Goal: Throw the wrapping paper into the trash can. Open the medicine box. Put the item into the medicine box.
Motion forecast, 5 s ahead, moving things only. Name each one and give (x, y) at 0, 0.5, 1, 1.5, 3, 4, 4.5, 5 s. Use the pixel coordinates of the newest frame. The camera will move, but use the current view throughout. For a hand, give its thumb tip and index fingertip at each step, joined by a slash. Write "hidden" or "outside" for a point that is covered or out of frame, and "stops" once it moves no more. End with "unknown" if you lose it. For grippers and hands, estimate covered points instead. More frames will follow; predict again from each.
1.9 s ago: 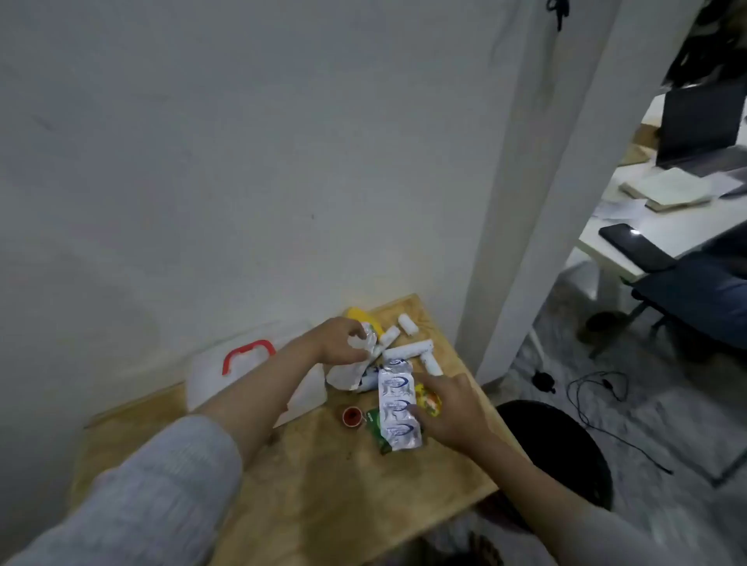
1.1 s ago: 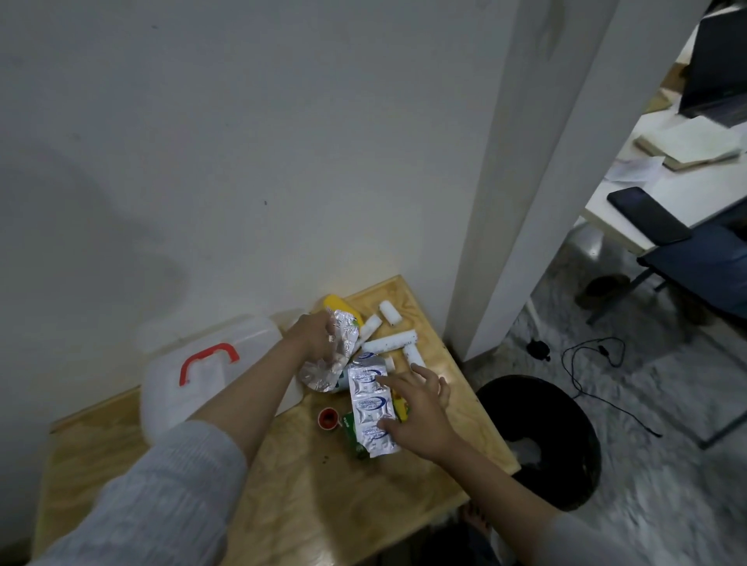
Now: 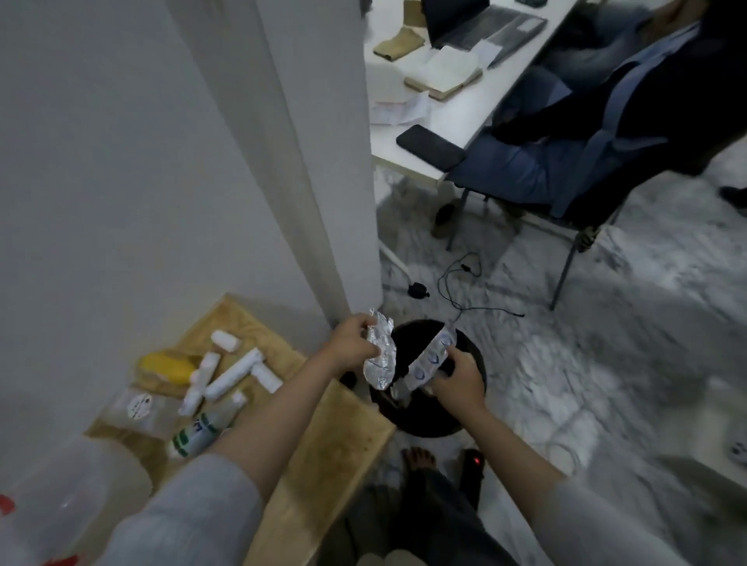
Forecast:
crumpled silver foil wrapper: (379, 351) (419, 370) hidden hidden hidden hidden hidden hidden
foil strip wrapper with blue print: (427, 361) (444, 365) hidden hidden hidden hidden hidden hidden
white medicine box with clear lid and red handle: (58, 513) (58, 513) (58, 513) (58, 513) (47, 529) (52, 534) (46, 551) (46, 551)
green and yellow medicine carton: (242, 462) (242, 462) (242, 462) (242, 462) (242, 462) (242, 462) (256, 457) (183, 536)
left hand: (377, 352)/(374, 323) (416, 371)/(400, 346) (338, 387)/(330, 363) outside outside outside outside outside
right hand: (430, 373)/(434, 355) (450, 382)/(452, 364) (376, 380)/(374, 363) (125, 526)/(101, 512) outside (105, 512)/(80, 491) (283, 461)/(255, 442) (218, 543)/(197, 508)

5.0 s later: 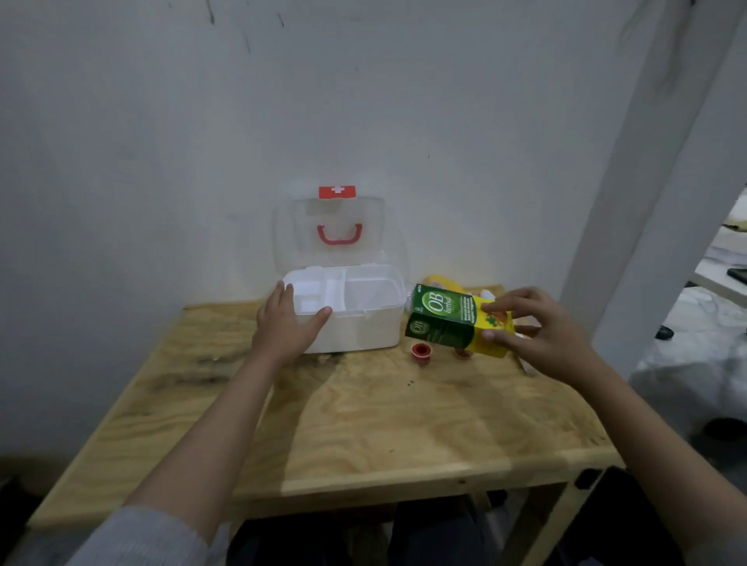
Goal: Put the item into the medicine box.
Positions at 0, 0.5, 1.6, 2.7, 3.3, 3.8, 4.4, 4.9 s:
green and yellow medicine carton: (459, 320) (378, 274) (351, 297) stops
yellow bottle with white cap: (442, 284) (442, 284) (442, 284) (442, 260) (363, 294) (355, 299) stops
long white gauze roll: (526, 364) (526, 364) (526, 364) (526, 364) (526, 364) (526, 364) (519, 344) (497, 293)
right hand: (484, 335)/(481, 310) (391, 269)/(391, 255) (366, 282)/(363, 271) (460, 267)/(462, 259) (363, 285)/(367, 272) (389, 283)/(388, 273) (508, 347)/(517, 333) (506, 308)/(509, 299)

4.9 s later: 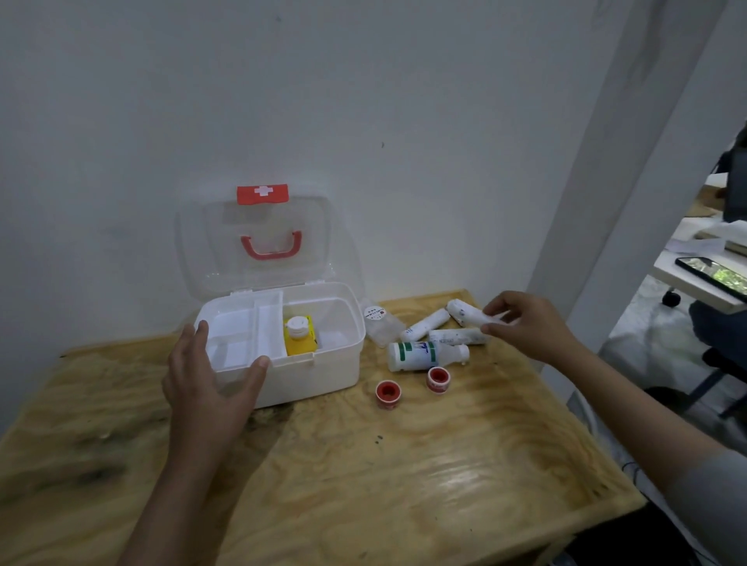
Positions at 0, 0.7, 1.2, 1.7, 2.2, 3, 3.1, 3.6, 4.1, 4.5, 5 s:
long white gauze roll: (474, 315) (464, 320) (457, 288) (337, 283) (319, 337) stops
long white gauze roll: (458, 336) (458, 335) (446, 305) (328, 309) (329, 315) stops
medium white gauze roll: (425, 326) (425, 326) (425, 326) (425, 326) (425, 326) (428, 324) (428, 324) (428, 303) (266, 292) (267, 331) (267, 331)
right hand: (483, 329)/(485, 318) (476, 347)/(471, 319) (471, 314)/(467, 282) (358, 290)/(339, 270) (332, 304)/(313, 277) (450, 322)/(434, 311) (448, 323)/(433, 314) (447, 292)/(434, 286) (293, 270)/(273, 263) (279, 302)/(252, 298) (334, 327)/(322, 330)

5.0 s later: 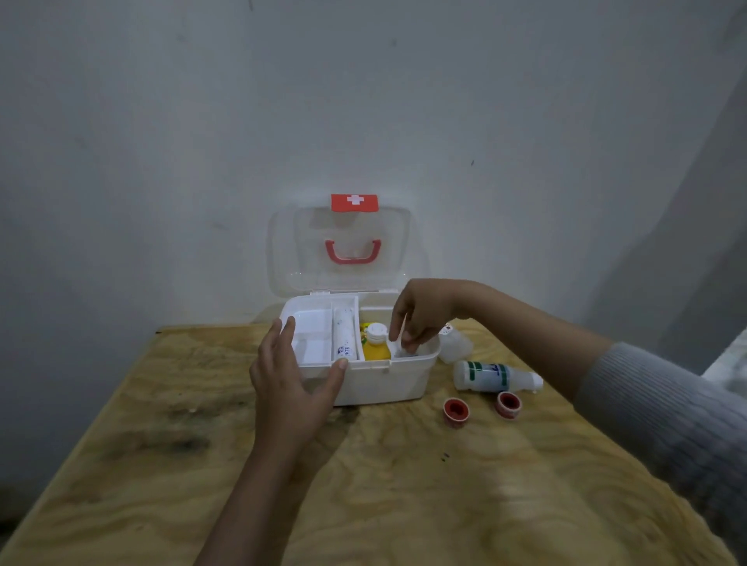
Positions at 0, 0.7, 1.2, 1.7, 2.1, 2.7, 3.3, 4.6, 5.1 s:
long white gauze roll: (397, 348) (401, 348) (412, 338) (400, 326) (395, 325) (393, 318) stops
white bottle with green label: (495, 377) (495, 377) (495, 377) (495, 377) (495, 377) (495, 377) (495, 374) (412, 336) (414, 337)
right hand: (407, 338)/(394, 338) (406, 342)/(389, 351) (413, 321)/(409, 317) (400, 299)/(394, 295) (396, 292)/(387, 292) (502, 341)/(493, 333) (526, 383)/(519, 365) (420, 339)/(412, 314) (512, 417)/(510, 409)

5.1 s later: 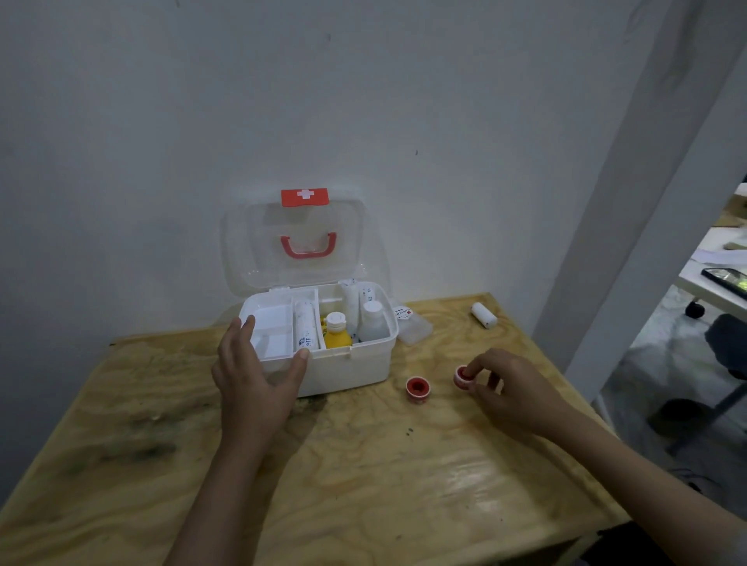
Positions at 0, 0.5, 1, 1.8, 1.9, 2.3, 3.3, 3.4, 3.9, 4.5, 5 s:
red and white tape roll: (418, 389) (418, 389) (419, 378) (259, 303) (255, 312) (256, 320) stops
red and white tape roll: (465, 377) (453, 386) (444, 377) (281, 293) (276, 299) (274, 307) stops
short white gauze roll: (483, 314) (483, 314) (483, 314) (483, 314) (483, 314) (483, 314) (483, 310) (477, 305) (304, 295) (265, 344) (265, 344)
left hand: (304, 353)/(251, 315) (304, 353)/(252, 315) (305, 355)/(253, 315) (305, 347)/(236, 307) (293, 343)/(232, 308) (287, 341)/(236, 311) (289, 345)/(241, 315) stops
right hand: (469, 388)/(466, 381) (446, 391)/(434, 380) (430, 383)/(422, 379) (270, 301)/(263, 296) (265, 306)/(257, 304) (280, 293)/(270, 291) (485, 314)/(488, 316) (479, 310)/(481, 309) (321, 292)/(314, 282) (301, 284)/(293, 272) (413, 328)/(420, 318)

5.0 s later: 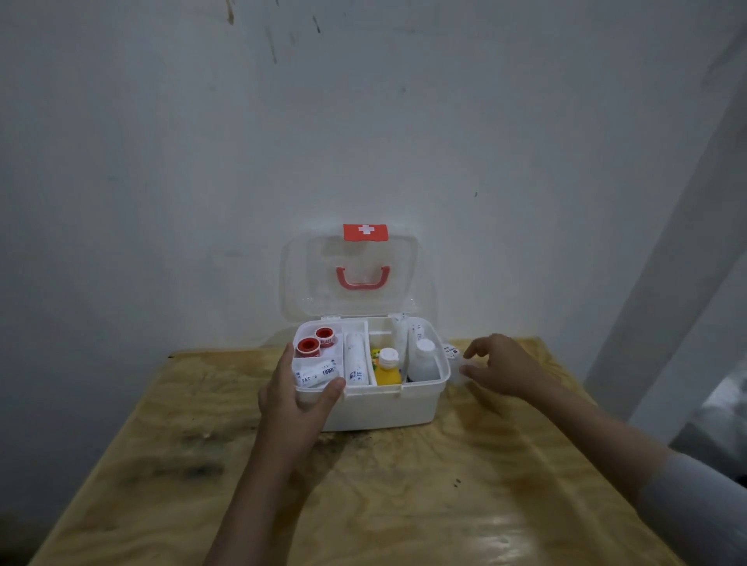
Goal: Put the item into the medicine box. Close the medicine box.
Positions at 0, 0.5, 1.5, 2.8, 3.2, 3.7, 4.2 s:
clear plastic packet with round sticker: (456, 363) (461, 361) (406, 327) hidden hidden hidden hidden
left hand: (343, 380)/(293, 343) (344, 381)/(298, 341) (345, 379)/(295, 342) (345, 380)/(297, 341) (344, 379)/(290, 338) (343, 375)/(325, 330) (341, 385)/(334, 344)
right hand: (461, 369)/(467, 358) (459, 371)/(471, 363) (417, 315)/(410, 303) (394, 229)/(397, 205) (383, 280)/(387, 257) (376, 400)/(383, 357) (375, 392)/(381, 346)

